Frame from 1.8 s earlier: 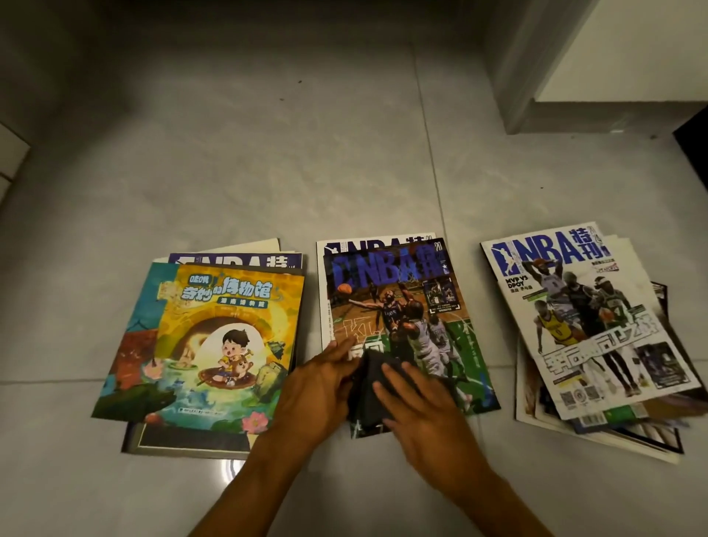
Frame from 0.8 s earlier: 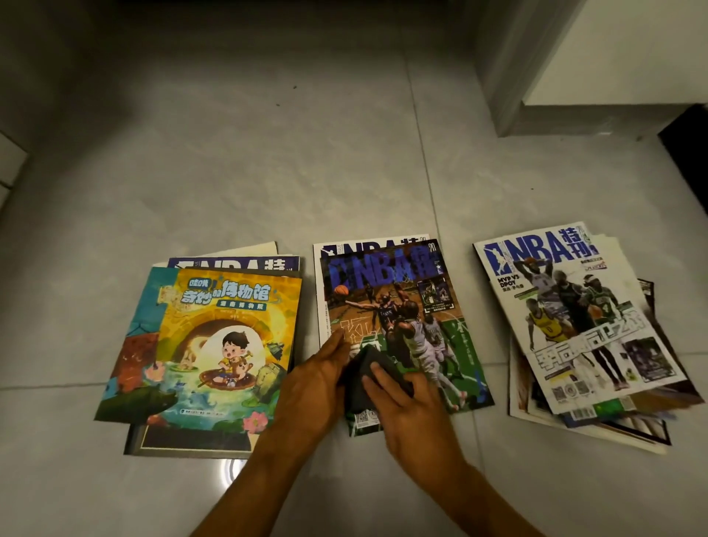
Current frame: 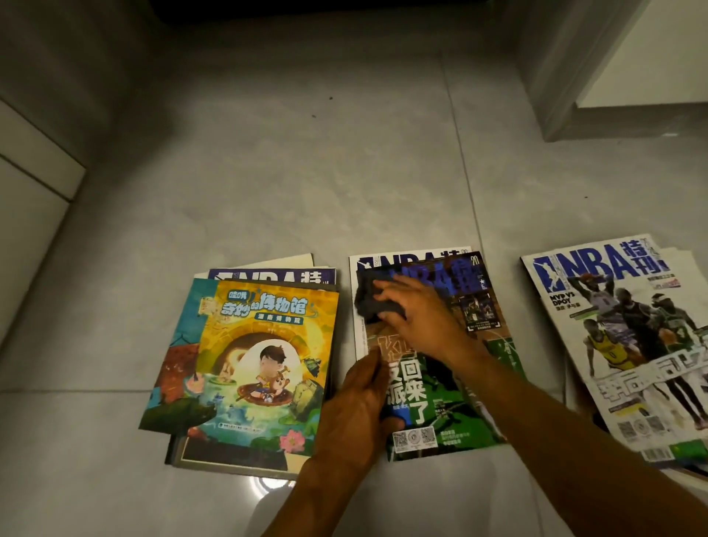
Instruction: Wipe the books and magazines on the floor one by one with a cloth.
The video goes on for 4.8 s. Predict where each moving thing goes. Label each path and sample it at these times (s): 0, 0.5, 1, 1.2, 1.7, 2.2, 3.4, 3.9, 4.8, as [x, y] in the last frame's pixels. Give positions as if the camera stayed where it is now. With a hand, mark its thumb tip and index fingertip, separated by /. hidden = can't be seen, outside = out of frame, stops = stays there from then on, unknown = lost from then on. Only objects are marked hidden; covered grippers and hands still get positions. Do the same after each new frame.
dark gray cloth: [382, 293] [368, 302] [445, 309] [469, 275] [378, 287] [402, 393] [472, 299] [442, 419] [521, 284]
dark NBA magazine with green Celtics reverse cover: [436, 349] [436, 349] [436, 349] [436, 349] [436, 349] [436, 349] [436, 349] [436, 349] [453, 362]
left hand: [405, 410]/[384, 338] [407, 413]/[386, 338] [407, 409]/[380, 336] [409, 406]/[380, 337] [374, 380]/[381, 356] [354, 334]/[382, 336] [410, 387]/[389, 346] [389, 380]/[388, 347] [423, 329]/[435, 322]
right hand: [382, 310]/[376, 290] [364, 325]/[361, 291] [437, 320]/[430, 293] [457, 296]/[452, 268] [375, 302]/[367, 275] [402, 407]/[389, 376] [466, 324]/[463, 296] [438, 449]/[424, 407] [495, 312]/[498, 244]

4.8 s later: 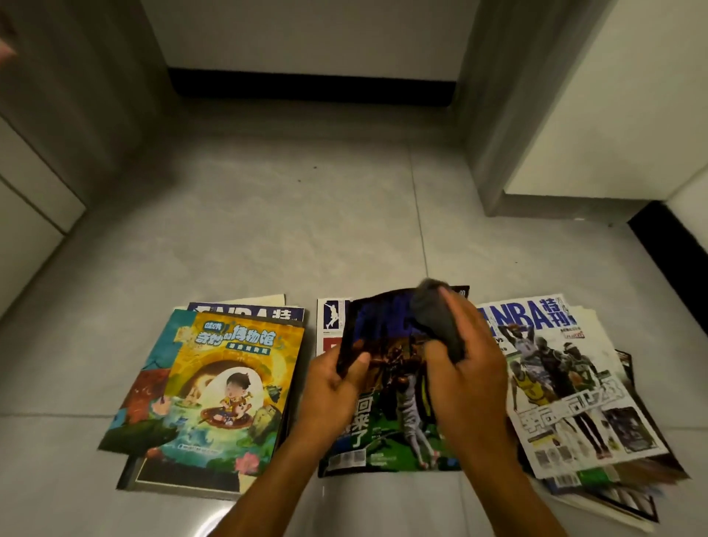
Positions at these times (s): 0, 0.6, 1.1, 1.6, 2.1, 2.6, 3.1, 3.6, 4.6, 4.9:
dark gray cloth: [438, 317] [406, 331] [519, 325] [532, 323] [509, 370] [534, 400] [535, 361] [490, 343] [452, 373] [515, 414]
dark NBA magazine with green Celtics reverse cover: [393, 382] [452, 406] [430, 417] [412, 358] [418, 399] [408, 422] [406, 408] [408, 395] [408, 420] [406, 406]
left hand: [372, 354]/[381, 349] [405, 378]/[413, 371] [406, 389]/[414, 389] [400, 353]/[408, 348] [407, 377]/[420, 360] [343, 409]/[343, 397] [369, 383]/[360, 369] [385, 372]/[393, 364] [398, 386]/[405, 374] [376, 390]/[372, 378]
right hand: [420, 337]/[423, 287] [432, 350]/[420, 292] [486, 356]/[470, 310] [540, 315]/[559, 269] [488, 377]/[480, 341] [505, 403]/[508, 364] [512, 363]/[541, 335] [484, 363]/[493, 317] [453, 390]/[450, 340] [493, 393]/[493, 370]

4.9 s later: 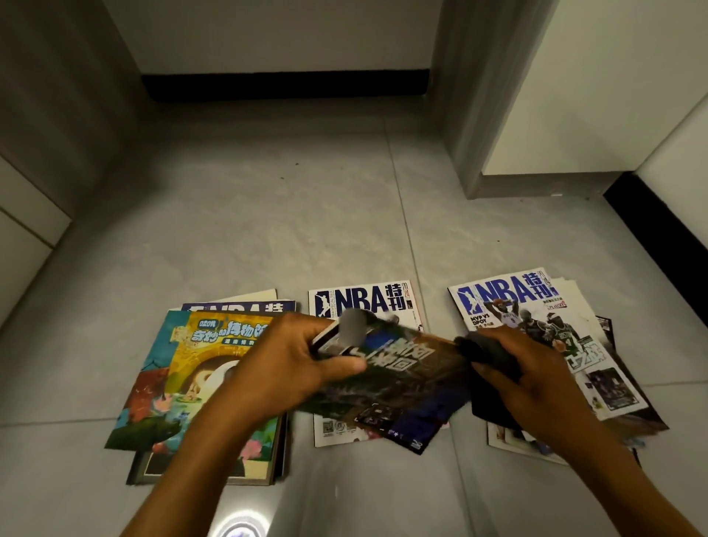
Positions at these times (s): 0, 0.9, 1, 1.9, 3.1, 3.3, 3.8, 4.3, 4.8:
dark gray cloth: [492, 374] [429, 280] [368, 296] [430, 447] [394, 329] [390, 368] [453, 434] [571, 458] [503, 514]
dark NBA magazine with green Celtics reverse cover: [393, 379] [380, 342] [371, 354] [360, 384] [381, 383] [381, 383] [392, 358] [557, 356] [562, 364]
left hand: [360, 363]/[357, 353] [368, 341]/[371, 352] [376, 338]/[379, 347] [329, 379]/[336, 373] [330, 385]/[335, 389] [330, 388]/[334, 393] [369, 331]/[378, 341] [371, 351]/[381, 353] [358, 407]/[317, 374]
right hand: [472, 358]/[470, 337] [424, 287]/[411, 236] [385, 305]/[361, 248] [411, 501]/[403, 449] [392, 344]/[392, 314] [368, 410]/[371, 371] [437, 414]/[440, 390] [579, 410]/[590, 422] [517, 453]/[484, 446]

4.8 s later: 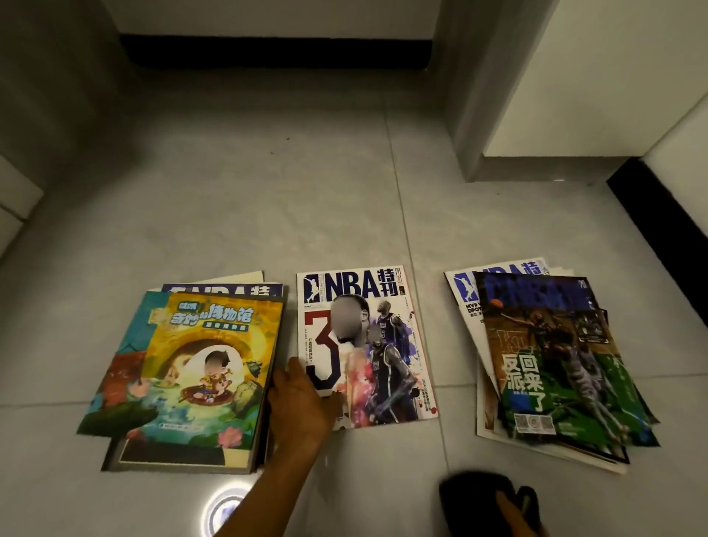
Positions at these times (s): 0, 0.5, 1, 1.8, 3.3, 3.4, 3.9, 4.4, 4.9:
dark gray cloth: [487, 505] [442, 397] [406, 388] [417, 392] [334, 348] [361, 308] [401, 296] [400, 293] [418, 379]
left hand: [343, 396]/[302, 361] [330, 395]/[329, 381] [327, 394]/[329, 385] [325, 395]/[327, 383] [333, 393]/[309, 340] stops
right hand: [504, 446]/[470, 436] [425, 376]/[435, 355] [399, 400]/[402, 380] [418, 409]/[418, 382] [337, 357]/[332, 317] [350, 328]/[357, 288] [382, 305]/[388, 279] [384, 303]/[386, 277] [402, 387]/[405, 361]

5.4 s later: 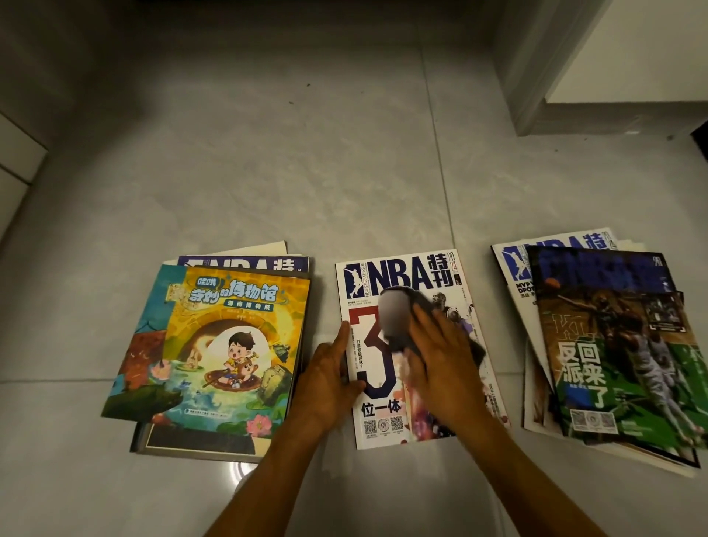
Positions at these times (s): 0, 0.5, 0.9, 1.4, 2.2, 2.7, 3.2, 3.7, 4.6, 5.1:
dark gray cloth: [426, 327] [359, 279] [429, 405] [461, 336] [504, 286] [384, 351] [426, 352] [523, 409] [463, 353] [476, 344]
white NBA magazine with a big 3 and Clippers reverse cover: [414, 343] [414, 343] [414, 343] [413, 350] [452, 378] [488, 355] [482, 391] [463, 356] [424, 380] [424, 373]
left hand: [366, 381]/[344, 320] [337, 329]/[332, 317] [357, 342]/[350, 329] [394, 400]/[371, 361] [405, 347]/[421, 330] [396, 354]/[410, 370] [406, 368]/[422, 374] [489, 442]/[488, 378] [379, 390]/[366, 377] [365, 373]/[359, 371]
right hand: [406, 347]/[407, 311] [348, 306]/[345, 272] [427, 427]/[424, 382] [435, 354]/[452, 308] [507, 303]/[499, 273] [404, 359]/[387, 316] [424, 374]/[414, 328] [471, 331]/[458, 321] [433, 364]/[462, 333] [428, 368]/[453, 331]

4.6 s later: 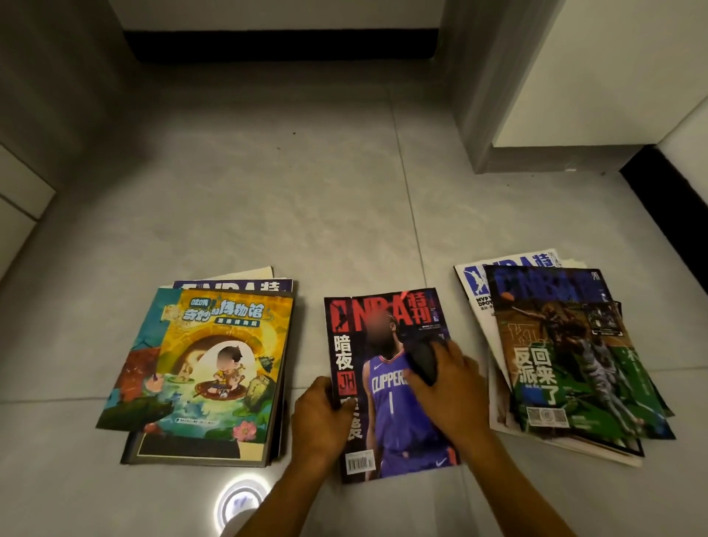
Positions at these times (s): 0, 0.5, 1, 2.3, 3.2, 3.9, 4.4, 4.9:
dark gray cloth: [429, 359] [442, 352] [428, 330] [442, 383] [369, 417] [446, 307] [464, 304] [454, 338]
white NBA magazine with a big 3 and Clippers reverse cover: [394, 382] [393, 375] [393, 375] [393, 375] [393, 375] [408, 369] [410, 356] [356, 330]
left hand: [356, 396]/[344, 384] [343, 382]/[338, 381] [344, 381]/[339, 377] [344, 385]/[340, 388] [353, 377]/[350, 384] [356, 373]/[357, 348] [356, 364]/[362, 345] [335, 359]/[327, 339]
right hand: [403, 369]/[429, 342] [401, 376]/[422, 341] [411, 341]/[428, 317] [429, 408]/[431, 376] [376, 446]/[366, 409] [429, 299]/[443, 277] [450, 290]/[455, 271] [439, 324]/[476, 306]

